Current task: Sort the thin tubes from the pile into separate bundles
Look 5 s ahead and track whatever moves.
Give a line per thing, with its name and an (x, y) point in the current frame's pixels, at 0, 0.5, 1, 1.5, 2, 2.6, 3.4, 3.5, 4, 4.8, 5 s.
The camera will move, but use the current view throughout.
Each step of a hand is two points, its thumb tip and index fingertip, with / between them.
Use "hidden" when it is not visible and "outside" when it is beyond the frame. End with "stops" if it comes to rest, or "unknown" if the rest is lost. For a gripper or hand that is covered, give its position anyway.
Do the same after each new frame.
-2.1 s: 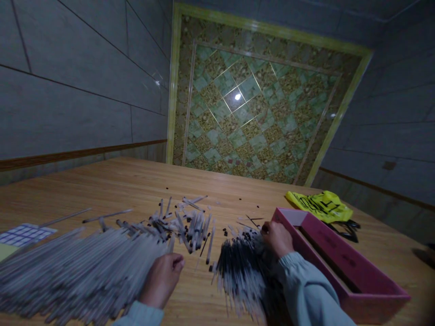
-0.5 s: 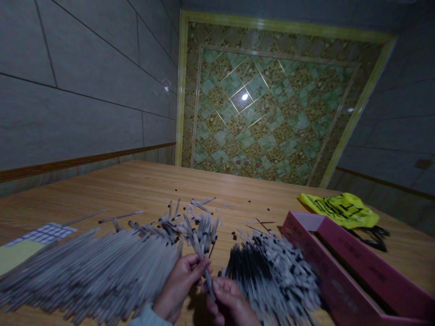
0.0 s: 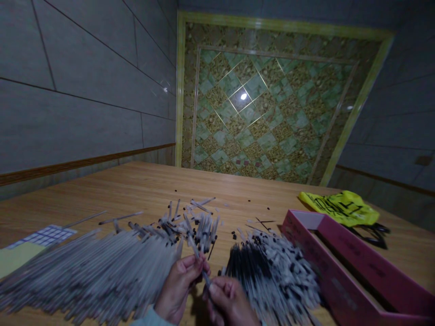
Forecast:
translucent gray pen tube: (203, 269) (202, 267) (202, 266) (201, 274) (200, 272) (202, 270) (200, 269) (200, 269) (200, 275) (205, 287) (206, 297)
left hand: (206, 259)/(207, 262) (206, 257)/(208, 262) (206, 257)/(206, 258) (199, 260)/(199, 257) (204, 263)/(204, 260) (206, 259)/(206, 260) (206, 258)/(205, 262) (205, 257)/(204, 263) (208, 267)/(208, 266) (212, 275)/(214, 267) (217, 285)/(221, 287)
right hand: (213, 283)/(206, 302) (206, 285)/(206, 303) (212, 285)/(208, 287) (215, 307)/outside (215, 292)/outside (217, 279)/(207, 303) (211, 286)/(213, 299) (206, 287)/(210, 302) (210, 297)/(203, 321) (232, 265)/(229, 267) (233, 262)/(225, 262)

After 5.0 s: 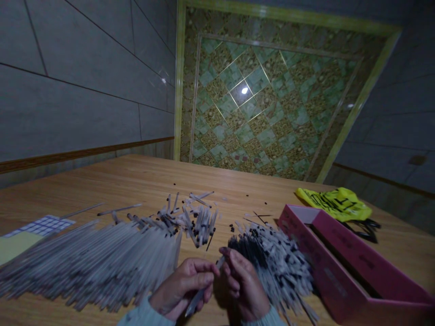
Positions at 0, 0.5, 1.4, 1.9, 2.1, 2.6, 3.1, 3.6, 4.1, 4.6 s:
translucent gray pen tube: (205, 284) (206, 253) (202, 253) (202, 253) (202, 254) (200, 254) (201, 254) (198, 249) (193, 245) (178, 236)
left hand: (216, 274)/(219, 276) (210, 252)/(211, 250) (208, 250)/(209, 250) (209, 250)/(210, 251) (209, 250)/(209, 252) (208, 250)/(208, 253) (209, 250)/(209, 257) (206, 249)/(206, 255) (201, 245)/(201, 251) (181, 235)/(182, 234)
right hand: (232, 252)/(224, 253) (221, 261)/(220, 272) (214, 271)/(214, 278) (218, 264)/(210, 287) (215, 272)/(214, 276) (217, 266)/(209, 285) (209, 277)/(217, 277) (210, 277)/(213, 282) (218, 267)/(211, 285) outside

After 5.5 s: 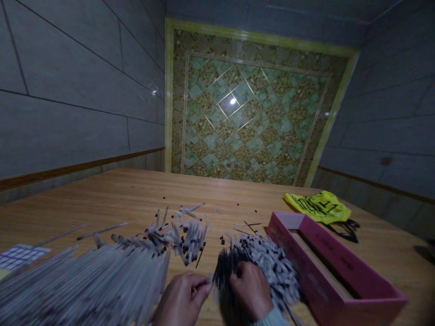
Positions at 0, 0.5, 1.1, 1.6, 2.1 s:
right hand: (238, 277)/(236, 283) (241, 269)/(245, 273) (258, 235)/(262, 234) (304, 319)/(298, 320) (281, 294)/(279, 302)

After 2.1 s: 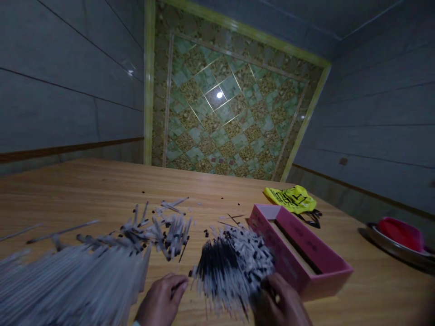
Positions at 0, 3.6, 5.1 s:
left hand: (186, 281)/(192, 282) (181, 277)/(183, 273) (179, 269)/(181, 270)
right hand: (260, 278)/(258, 285) (202, 268)/(198, 285) (192, 277)/(182, 294)

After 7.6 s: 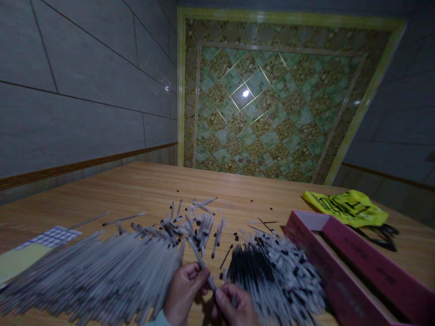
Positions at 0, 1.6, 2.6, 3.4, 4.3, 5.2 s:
translucent gray pen tube: (202, 264) (187, 262) (192, 259) (182, 251) (165, 301) hidden
translucent gray pen tube: hidden hidden hidden hidden (195, 252) (204, 259)
left hand: (212, 267)/(210, 278) (193, 255)/(194, 259) (195, 257)/(197, 262) (186, 250)/(182, 244) (99, 256)/(117, 239) (193, 258)/(193, 239)
right hand: (217, 288)/(215, 307) (244, 306)/(244, 311) (278, 255)/(279, 261) (219, 291)/(213, 290) (199, 266)/(192, 269) (217, 277)/(219, 281)

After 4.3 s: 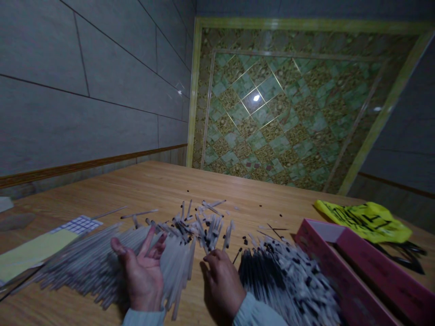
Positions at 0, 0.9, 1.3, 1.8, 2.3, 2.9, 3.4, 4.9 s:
translucent gray pen tube: (207, 251) (216, 258) (214, 260) (218, 270) (201, 258) (224, 300) (219, 262) (214, 266)
left hand: (126, 245)/(139, 231) (206, 256)/(206, 238) (213, 264)/(220, 261) (222, 269)/(223, 264) (209, 254)/(207, 257) (230, 291)/(228, 288) (220, 267)/(219, 256) (221, 264)/(219, 270)
right hand: (211, 265)/(204, 267) (230, 276)/(230, 281) (238, 278)/(231, 279) (230, 291)/(219, 306) (217, 302)/(226, 321) (249, 270)/(247, 277) (239, 278)/(239, 287) (230, 283)/(226, 303)

